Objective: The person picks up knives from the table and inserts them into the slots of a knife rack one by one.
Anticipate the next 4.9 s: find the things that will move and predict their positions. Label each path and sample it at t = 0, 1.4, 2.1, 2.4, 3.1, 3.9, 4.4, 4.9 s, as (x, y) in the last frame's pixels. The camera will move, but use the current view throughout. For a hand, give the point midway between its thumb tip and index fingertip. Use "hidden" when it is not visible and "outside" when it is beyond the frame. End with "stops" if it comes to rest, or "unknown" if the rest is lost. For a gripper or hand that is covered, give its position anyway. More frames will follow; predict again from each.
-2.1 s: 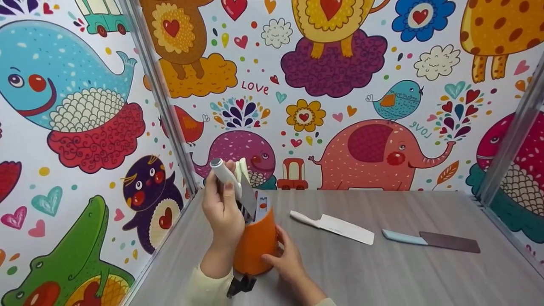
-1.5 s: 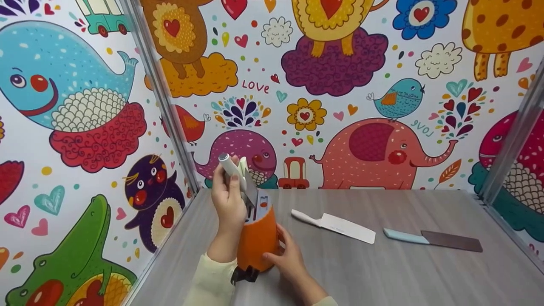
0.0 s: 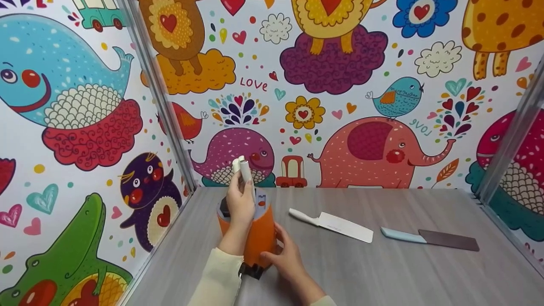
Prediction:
all-white cleaver: (332, 223) (332, 223) (332, 223) (332, 223) (331, 222) (332, 238) (327, 233) (317, 222)
left hand: (245, 178) (229, 222) (234, 225) stops
right hand: (266, 241) (268, 241) (275, 238) (297, 228) (302, 231) (305, 245) (307, 233) (312, 220)

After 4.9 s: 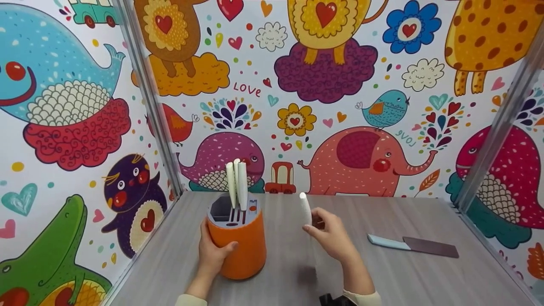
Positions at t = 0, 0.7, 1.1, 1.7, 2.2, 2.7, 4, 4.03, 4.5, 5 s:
all-white cleaver: (309, 228) (280, 237) (263, 248) (254, 257) (248, 254) (245, 242) (233, 187) (233, 186) (234, 173) (235, 171)
left hand: (223, 229) (221, 227) (249, 231) (254, 233) (246, 230) (241, 220) (220, 166) (221, 164) (225, 148) (226, 141)
right hand: (303, 226) (275, 233) (256, 243) (246, 249) (266, 231) (265, 239) (257, 244) stops

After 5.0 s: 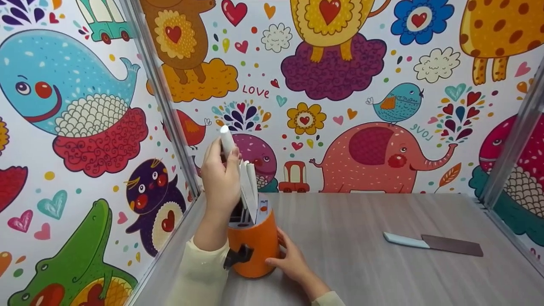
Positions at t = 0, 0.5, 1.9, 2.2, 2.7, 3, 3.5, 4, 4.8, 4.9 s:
all-white cleaver: (241, 173) (242, 177) (249, 190) (249, 191) (251, 198) (252, 198) stops
left hand: (232, 145) (233, 152) (246, 178) (247, 183) (252, 195) (249, 195) (236, 221) (238, 228) stops
right hand: (269, 244) (269, 244) (269, 244) (269, 244) (270, 246) (270, 246) (271, 246) (272, 247) (351, 230) (370, 232)

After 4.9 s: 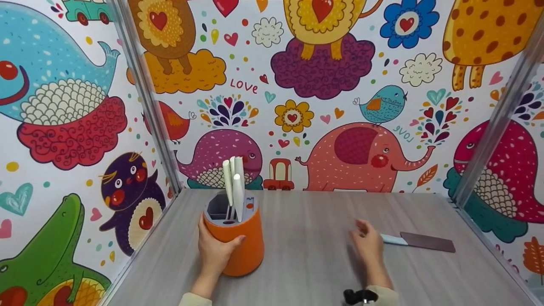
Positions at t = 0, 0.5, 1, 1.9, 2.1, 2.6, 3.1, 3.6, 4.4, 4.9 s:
blue-handled cleaver: (411, 240) (410, 240) (410, 246) (368, 234) (358, 229) (325, 227) (297, 238) (273, 253) (257, 247) (241, 227)
left hand: (223, 225) (223, 225) (223, 225) (223, 224) (223, 225) (223, 225) (227, 227) (263, 231) (256, 231) (244, 210)
right hand: (353, 229) (391, 241) (388, 247) (357, 227) (351, 220) (322, 217) (293, 229) (269, 248) (278, 244) (266, 243)

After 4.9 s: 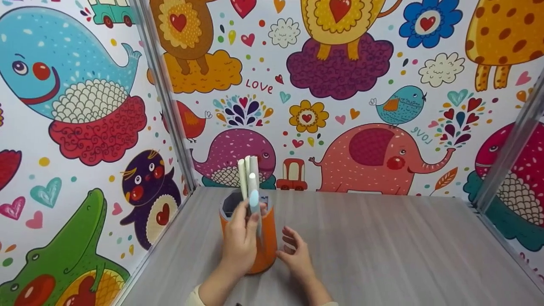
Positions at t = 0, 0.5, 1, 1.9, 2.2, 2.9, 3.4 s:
blue-handled cleaver: (258, 224) (240, 211) (229, 202) (231, 182) (232, 180) (235, 173) (238, 190)
left hand: (259, 209) (234, 187) (213, 174) (222, 163) (224, 162) (232, 158) (235, 177)
right hand: (279, 242) (268, 239) stops

